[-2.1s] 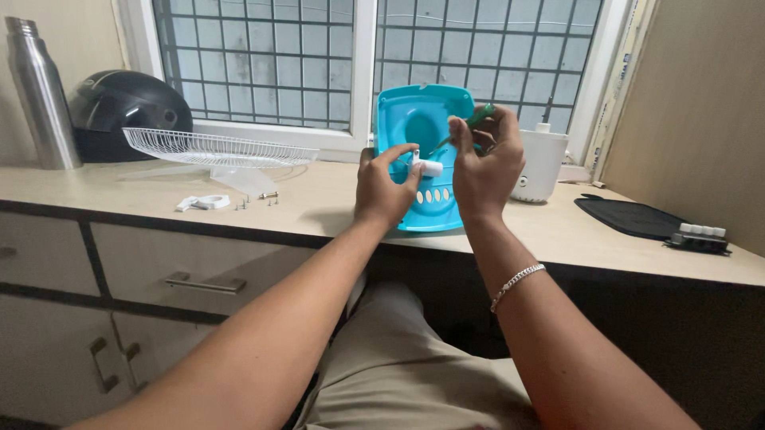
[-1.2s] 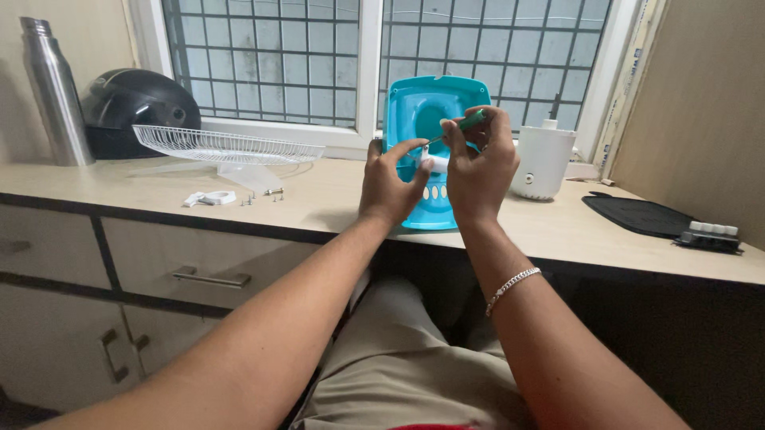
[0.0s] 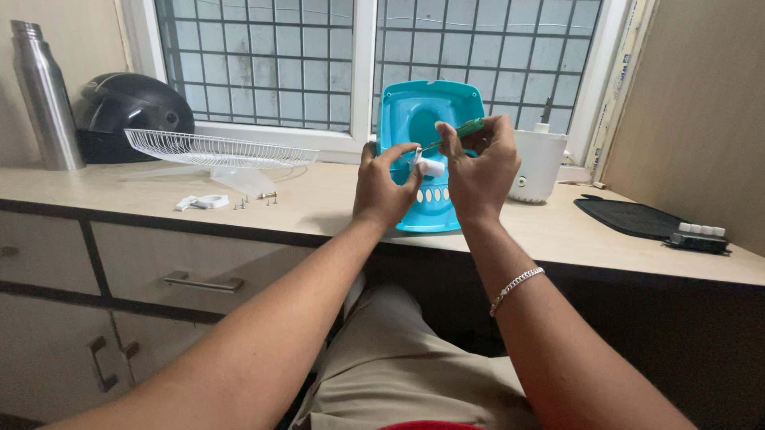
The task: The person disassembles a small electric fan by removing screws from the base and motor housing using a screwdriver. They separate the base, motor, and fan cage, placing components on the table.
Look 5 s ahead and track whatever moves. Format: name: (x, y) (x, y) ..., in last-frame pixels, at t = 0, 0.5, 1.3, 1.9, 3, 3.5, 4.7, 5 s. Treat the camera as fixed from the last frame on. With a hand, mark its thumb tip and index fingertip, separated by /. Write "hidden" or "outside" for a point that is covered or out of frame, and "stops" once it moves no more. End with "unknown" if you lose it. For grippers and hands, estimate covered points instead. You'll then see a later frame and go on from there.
right hand: (439, 123)/(467, 128) (431, 127)/(462, 133) (440, 137)/(447, 123) (431, 131)/(448, 106) (448, 140)/(451, 101) (433, 135)/(452, 93) (442, 129)/(453, 93) (446, 134)/(442, 94)

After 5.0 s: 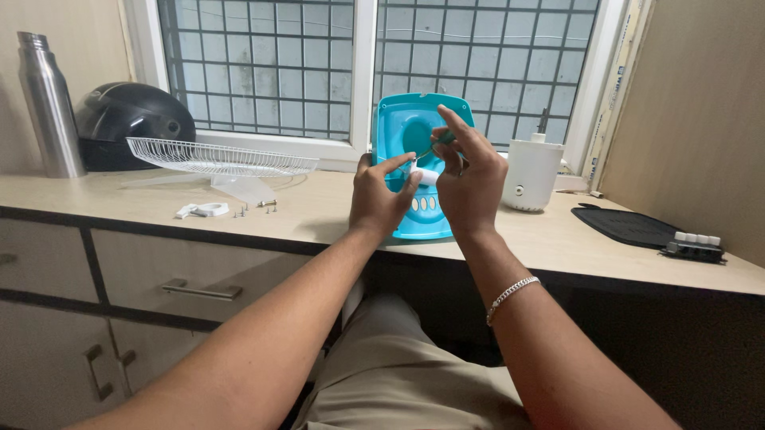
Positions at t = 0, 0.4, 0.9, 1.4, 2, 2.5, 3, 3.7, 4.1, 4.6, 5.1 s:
teal plastic fan base: (424, 165) (424, 164) (425, 165) (424, 165) (424, 165) (426, 165) (428, 165) (430, 167) (434, 170) (438, 171) (444, 172)
green screwdriver: (443, 141) (447, 134) (442, 137) (445, 135) (448, 134) (449, 136) (480, 140) (459, 176) (460, 173) (511, 178) (513, 174)
left hand: (421, 175)/(412, 155) (421, 175)/(412, 155) (421, 177)/(411, 157) (419, 176)/(411, 157) (419, 176)/(410, 156) (421, 175)/(412, 155) (420, 177)/(414, 157) (422, 174)/(411, 155) (417, 171)/(408, 163) (423, 163)/(414, 151) (425, 168)/(425, 169)
right hand: (442, 146)/(439, 108) (435, 139)/(447, 102) (435, 141)/(436, 115) (443, 139)/(442, 108) (451, 142)/(447, 106) (437, 140)/(447, 108) (475, 144)/(478, 122) (436, 176)/(448, 165) (438, 174)/(452, 162) (557, 132)/(518, 156) (550, 125)/(510, 152)

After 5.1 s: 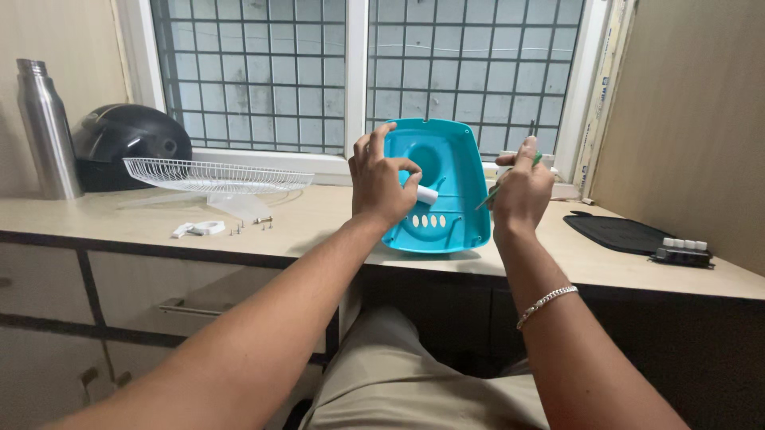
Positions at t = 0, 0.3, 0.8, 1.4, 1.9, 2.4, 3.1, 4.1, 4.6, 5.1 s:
green screwdriver: (502, 186) (498, 184) (496, 183) (482, 189) (463, 192) (455, 194) (455, 194) (446, 199) (410, 178) (343, 236)
white cylindrical capacitor with wires: (426, 195) (429, 194) (430, 194) (429, 196) (426, 198) (443, 252) stops
small metal screw: hidden hidden hidden hidden hidden hidden (428, 168) (425, 172) (360, 177) hidden
left hand: (416, 181)/(417, 183) (421, 181)/(419, 180) (425, 184)/(412, 178) (428, 186)/(416, 179) (431, 188)/(407, 177) (433, 187)/(416, 179) (428, 166)/(419, 169) (423, 164)/(422, 167) (359, 179)/(354, 180) (293, 209)/(288, 209)
right hand: (535, 139)/(499, 165) (528, 135)/(495, 162) (519, 135)/(490, 162) (502, 138)/(478, 164) (466, 145)/(450, 175) (461, 148)/(446, 180) (453, 154)/(448, 182) (426, 166)/(432, 179) (405, 153)/(393, 179) (341, 237)/(335, 226)

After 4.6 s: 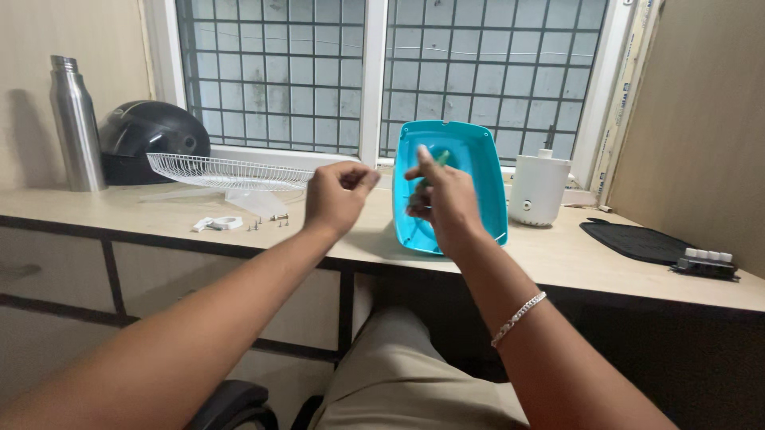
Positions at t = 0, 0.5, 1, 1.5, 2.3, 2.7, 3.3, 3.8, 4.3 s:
teal plastic fan base: (457, 173) (457, 173) (457, 173) (457, 173) (457, 173) (457, 173) (457, 173) (462, 190) (456, 186)
green screwdriver: (428, 177) (359, 233) hidden hidden hidden hidden (377, 239) stops
small metal screw: (378, 174) hidden hidden hidden (284, 218) hidden hidden hidden hidden
left hand: (376, 176)/(372, 177) (310, 204)/(306, 204) (312, 214)/(308, 213) (269, 218)/(265, 212) (280, 224)/(277, 222) (289, 192)/(286, 190) (407, 170)/(383, 159) (452, 213)/(412, 185) (425, 212)/(406, 196)
right hand: (424, 152)/(411, 177) (357, 233)/(352, 222) (360, 234)/(376, 231) (314, 232)/(308, 224) (316, 240)/(315, 236) (322, 241)/(322, 237) (426, 175)/(424, 176) (471, 201)/(481, 206) (456, 209)/(468, 211)

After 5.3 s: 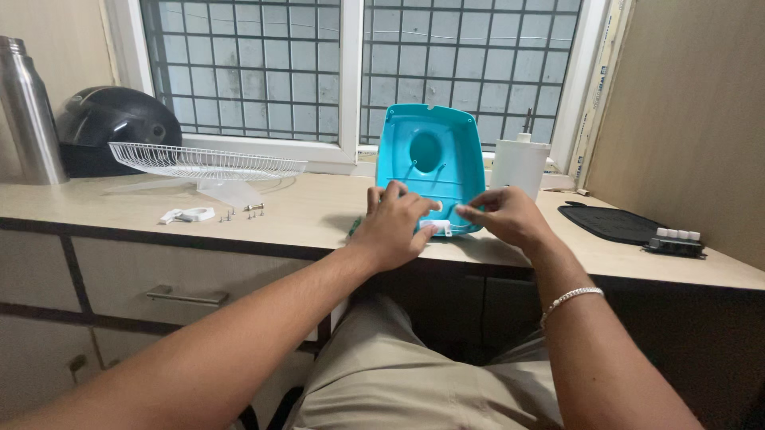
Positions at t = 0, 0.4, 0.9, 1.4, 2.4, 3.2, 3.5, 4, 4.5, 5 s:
teal plastic fan base: (430, 167) (430, 167) (430, 167) (430, 167) (430, 167) (427, 164) (430, 162) (438, 158) (486, 125) (410, 144)
white cylindrical capacitor with wires: (435, 227) (428, 225) (427, 210) (578, 196) hidden (623, 233) stops
left hand: (435, 230)/(436, 208) (431, 232)/(430, 217) (435, 222)/(433, 200) (444, 237)/(428, 210) (429, 208)/(410, 189) (377, 185)/(364, 162) (382, 185)/(362, 159) (405, 173)/(399, 159) (400, 153)/(394, 135) (457, 196)/(430, 143)
right hand: (458, 211)/(469, 211) (448, 226)/(456, 223) (452, 204)/(448, 205) (600, 195)/(600, 195) (593, 213)/(592, 207) (486, 182)/(476, 201) (492, 177)/(480, 198) (495, 183)/(489, 191) (487, 191)/(475, 194) (423, 192)/(423, 196)

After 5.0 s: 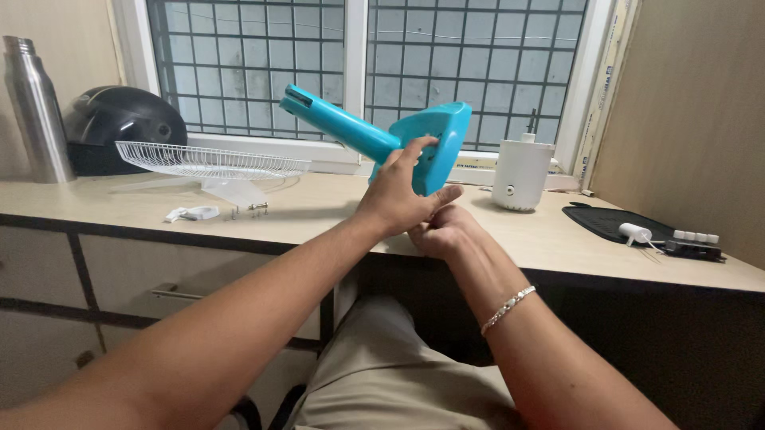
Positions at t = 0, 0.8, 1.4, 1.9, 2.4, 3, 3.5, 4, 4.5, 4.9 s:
teal plastic fan base: (412, 141) (394, 147) (437, 161) (430, 174) (390, 157) (362, 149) (378, 125) stops
white fan motor housing: (521, 174) (521, 174) (521, 174) (521, 174) (521, 174) (521, 174) (521, 174) (500, 143) (473, 148) (474, 148)
left hand: (459, 193)/(432, 140) (427, 184)/(399, 155) (417, 196)/(427, 173) (402, 193)/(426, 183) (368, 184)/(387, 172) (333, 192)/(352, 176) (374, 157)/(385, 146) (450, 141)/(444, 135) (488, 139)/(452, 123) (487, 145)/(459, 129)
right hand: (425, 190)/(425, 194) (407, 206)/(407, 205) (482, 156)/(480, 160) (457, 194)/(461, 204) (457, 195)/(455, 202) (506, 175)/(509, 184) (520, 161)/(528, 166) (494, 170)/(511, 150) (468, 175)/(487, 160) (475, 155)/(497, 154)

